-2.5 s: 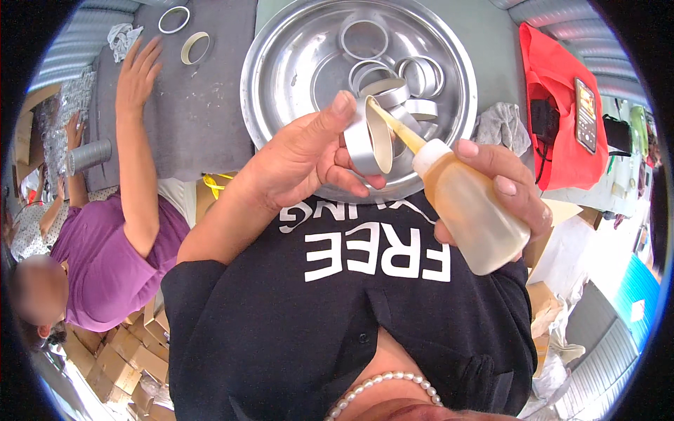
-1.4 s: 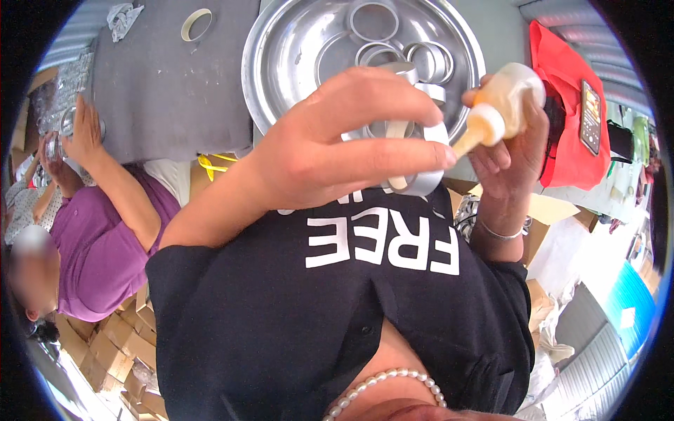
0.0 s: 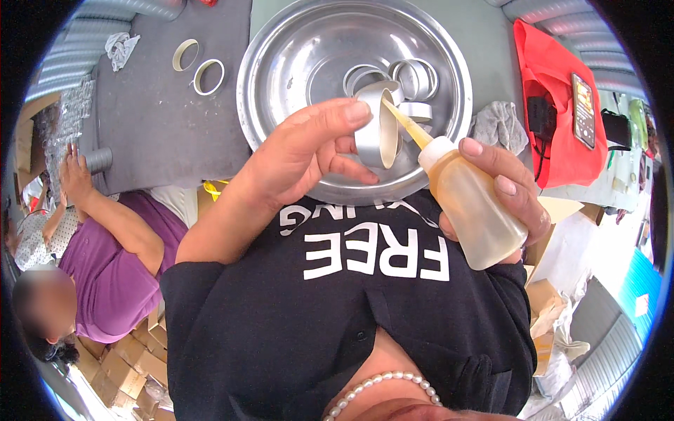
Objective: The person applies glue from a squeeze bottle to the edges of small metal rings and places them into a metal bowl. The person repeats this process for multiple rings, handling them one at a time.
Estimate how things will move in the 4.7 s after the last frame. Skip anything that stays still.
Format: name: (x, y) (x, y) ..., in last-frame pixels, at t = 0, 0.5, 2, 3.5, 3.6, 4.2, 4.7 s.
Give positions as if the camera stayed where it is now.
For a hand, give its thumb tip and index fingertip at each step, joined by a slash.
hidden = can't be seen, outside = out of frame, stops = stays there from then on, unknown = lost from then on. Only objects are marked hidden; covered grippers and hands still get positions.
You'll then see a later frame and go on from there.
squeeze bottle of glue: (471, 203) (510, 184) (516, 118) (504, 176) (503, 171) (501, 105) (505, 109)
silver metal ring: (377, 127) (397, 153) (176, 112) (176, 112) (176, 112) hidden hidden
silver metal ring: hidden hidden (347, 81) (381, 178) (382, 180) (196, 74) (201, 21)
left hand: (352, 100)/(387, 115) (374, 171)/(408, 129) (339, 99)/(360, 56) (369, 188)/(395, 153) (370, 187)/(398, 159) (242, 89)/(208, 48) (329, 109)/(334, 57)
right hand: (442, 218)/(490, 169) (500, 202)/(536, 134) (548, 122)/(511, 98) (503, 193)/(513, 124) (511, 184)/(508, 119) (529, 104)/(487, 84) (535, 108)/(494, 88)

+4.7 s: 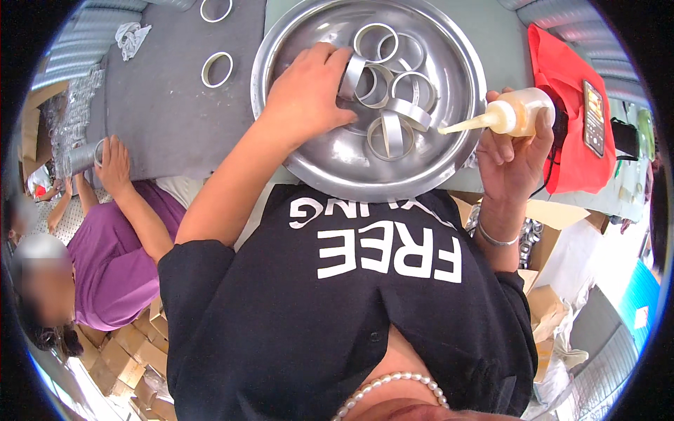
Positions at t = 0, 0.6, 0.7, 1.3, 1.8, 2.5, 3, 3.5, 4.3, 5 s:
squeeze bottle of glue: (519, 113) (537, 145) (525, 178) (486, 201) (521, 156) (514, 102) (521, 167) (480, 203) (515, 148) (515, 102)
silver metal ring: (353, 78) (350, 83) (360, 111) (375, 135) (397, 156) (146, 45) stops
silver metal ring: (342, 83) (342, 83) (342, 83) (342, 83) (348, 85) (353, 86) (356, 114) (377, 138) (395, 162) (196, 51)
silver metal ring: (376, 85) (376, 85) (376, 85) (376, 85) (376, 85) (376, 85) (376, 85) (376, 85) (376, 85) (350, 82)
left hand: (343, 104)/(350, 52) (344, 101)/(355, 64) (339, 99)/(372, 92) (373, 160)/(386, 96) (378, 169)/(402, 134) (353, 109)/(354, 58) (339, 101)/(357, 100) (352, 108)/(385, 121) (375, 170)/(405, 157) (344, 100)/(345, 51)
right hand: (549, 113)/(509, 91) (560, 168)/(543, 106) (521, 205)/(555, 127) (450, 222)/(518, 156) (531, 162)/(509, 114) (544, 105)/(501, 82) (521, 193)/(536, 113) (451, 236)/(509, 164) (530, 148)/(505, 109) (545, 107)/(502, 83)

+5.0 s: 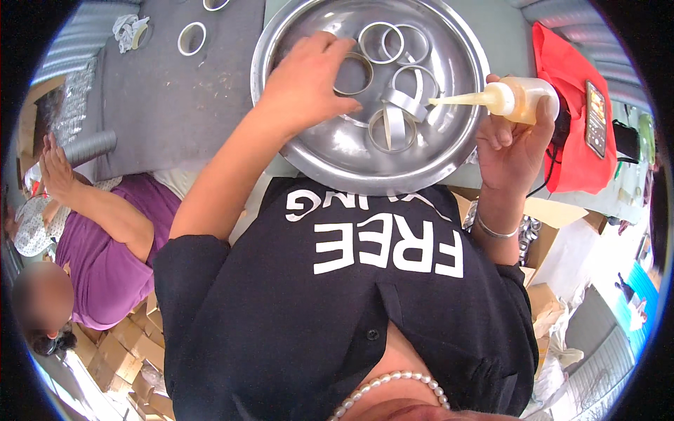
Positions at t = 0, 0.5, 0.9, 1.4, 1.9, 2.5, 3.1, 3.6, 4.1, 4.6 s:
squeeze bottle of glue: (520, 100) (503, 193) (488, 197) (512, 174) (521, 108) (545, 118) (493, 195) (520, 184) (509, 118) (537, 104)
silver metal ring: (352, 74) (382, 112) (393, 127) (407, 153) (293, 52) (184, 22) stops
silver metal ring: (381, 42) (381, 42) (381, 42) (381, 42) (381, 42) (384, 46) (395, 120) (416, 145) (421, 157) outside
left hand: (345, 93)/(347, 43) (344, 75)/(391, 108) (378, 117)/(398, 105) (379, 164)/(415, 127) (293, 86)/(285, 24) (383, 66)/(392, 24) (369, 83)/(401, 108) (390, 168)/(423, 107) (389, 164)/(434, 150) (373, 48)/(417, 20)
right hand: (551, 106)/(507, 80) (467, 225)/(541, 153) (443, 206)/(518, 168) (503, 181)/(534, 131) (548, 107)/(508, 93) (574, 131)/(537, 91) (455, 220)/(525, 172) (502, 195)/(546, 147) (542, 108)/(493, 93) (569, 109)/(527, 83)

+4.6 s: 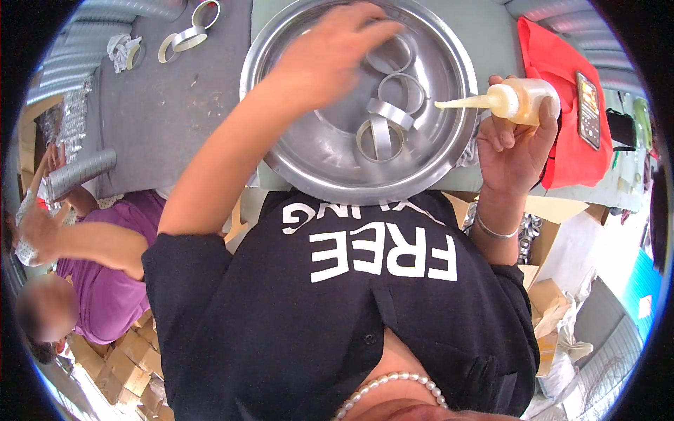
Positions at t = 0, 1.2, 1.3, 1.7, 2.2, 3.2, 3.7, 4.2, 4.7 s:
squeeze bottle of glue: (522, 101) (493, 210) (499, 209) (522, 154) (526, 112) (514, 205) (497, 203) (528, 170) (493, 107)
silver metal ring: (390, 51) (395, 128) (401, 135) (414, 162) (222, 52) (141, 182) stops
silver metal ring: (390, 114) (390, 114) (390, 114) (390, 114) (390, 114) (390, 114) (394, 125) (414, 160) (401, 165)
left hand: (356, 59)/(396, 28) (385, 166)/(396, 85) (387, 175)/(405, 88) (382, 164)/(421, 150) (280, 75)/(247, 25) (349, 77)/(400, 113) (385, 127)/(398, 99) (388, 171)/(421, 121) (386, 173)/(408, 112)
right hand: (556, 104)/(511, 81) (465, 246)/(517, 170) (475, 238)/(530, 167) (530, 161)/(520, 114) (552, 116)/(511, 90) (483, 230)/(556, 170) (464, 217)/(525, 162) (534, 181)/(534, 122) (524, 103)/(482, 89)

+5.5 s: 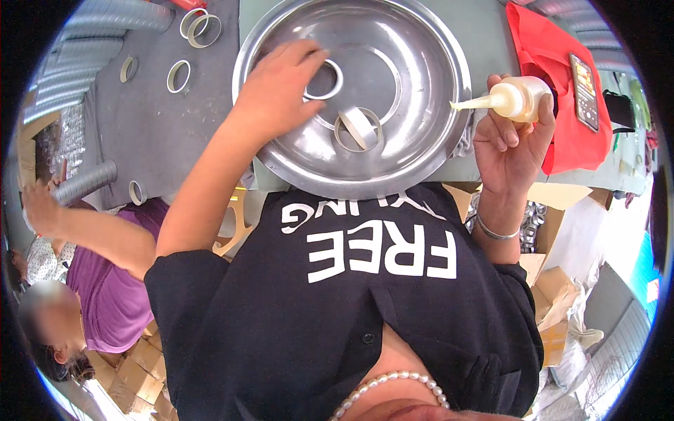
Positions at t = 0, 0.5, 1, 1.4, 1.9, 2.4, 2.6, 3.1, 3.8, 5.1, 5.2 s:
squeeze bottle of glue: (519, 99) (519, 178) (483, 200) (508, 194) (490, 102) (509, 91) (518, 95) (532, 140) (505, 160) (513, 88) (512, 89)
silver metal ring: (321, 79) (355, 111) (368, 130) (390, 151) (390, 157) (189, 78) stops
silver metal ring: (359, 128) (359, 128) (359, 128) (359, 128) (359, 128) (359, 128) (361, 122) (354, 125) (363, 142) (185, 98) (183, 100)
left hand: (317, 96)/(335, 54) (331, 92)/(365, 93) (372, 158)/(372, 92) (378, 173)/(389, 110) (375, 168)/(385, 120) (363, 138)/(349, 86) (364, 144)/(361, 94) (342, 116)/(351, 101) (352, 149)/(364, 107) (213, 96)/(178, 67) (218, 93)/(182, 61)
right hand: (551, 103)/(514, 81) (508, 208)/(562, 129) (523, 174)/(452, 136) (489, 221)/(547, 152) (527, 98)/(475, 78) (542, 94)/(498, 67) (551, 103)/(505, 74) (566, 167)/(536, 93) (492, 181)/(527, 111) (543, 93)/(497, 70) (542, 93)/(495, 70)

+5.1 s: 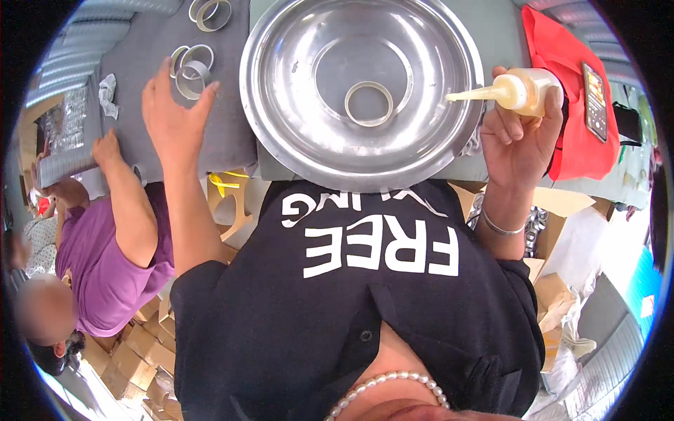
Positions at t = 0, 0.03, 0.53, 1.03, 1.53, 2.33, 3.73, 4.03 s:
squeeze bottle of glue: (527, 92) (525, 92) (546, 116) (543, 153) (492, 193) (524, 135) (506, 39) (501, 40)
large steel bowl: (361, 84) (361, 84) (361, 84) (361, 84) (361, 84) (361, 84) (341, 67) (338, 65)
silver metal ring: (191, 82) (188, 84) (179, 96) stops
silver metal ring: (369, 103) (369, 103) (361, 100) (367, 111) (384, 132) (403, 153) (179, 111) (179, 111)
left hand: (220, 81)/(185, 50) (226, 78)/(190, 45) (364, 124)/(369, 73) (360, 109)/(368, 92) (352, 94)/(391, 124) (381, 167)/(407, 134) (277, 97)/(254, 73) (273, 106)/(271, 88)
right hand: (556, 99)/(511, 72) (555, 99)/(509, 72) (578, 131)/(541, 87) (563, 170)/(553, 106) (442, 214)/(524, 157) (537, 138)/(509, 94) (489, 37)/(510, 34) (491, 51)/(521, 45)

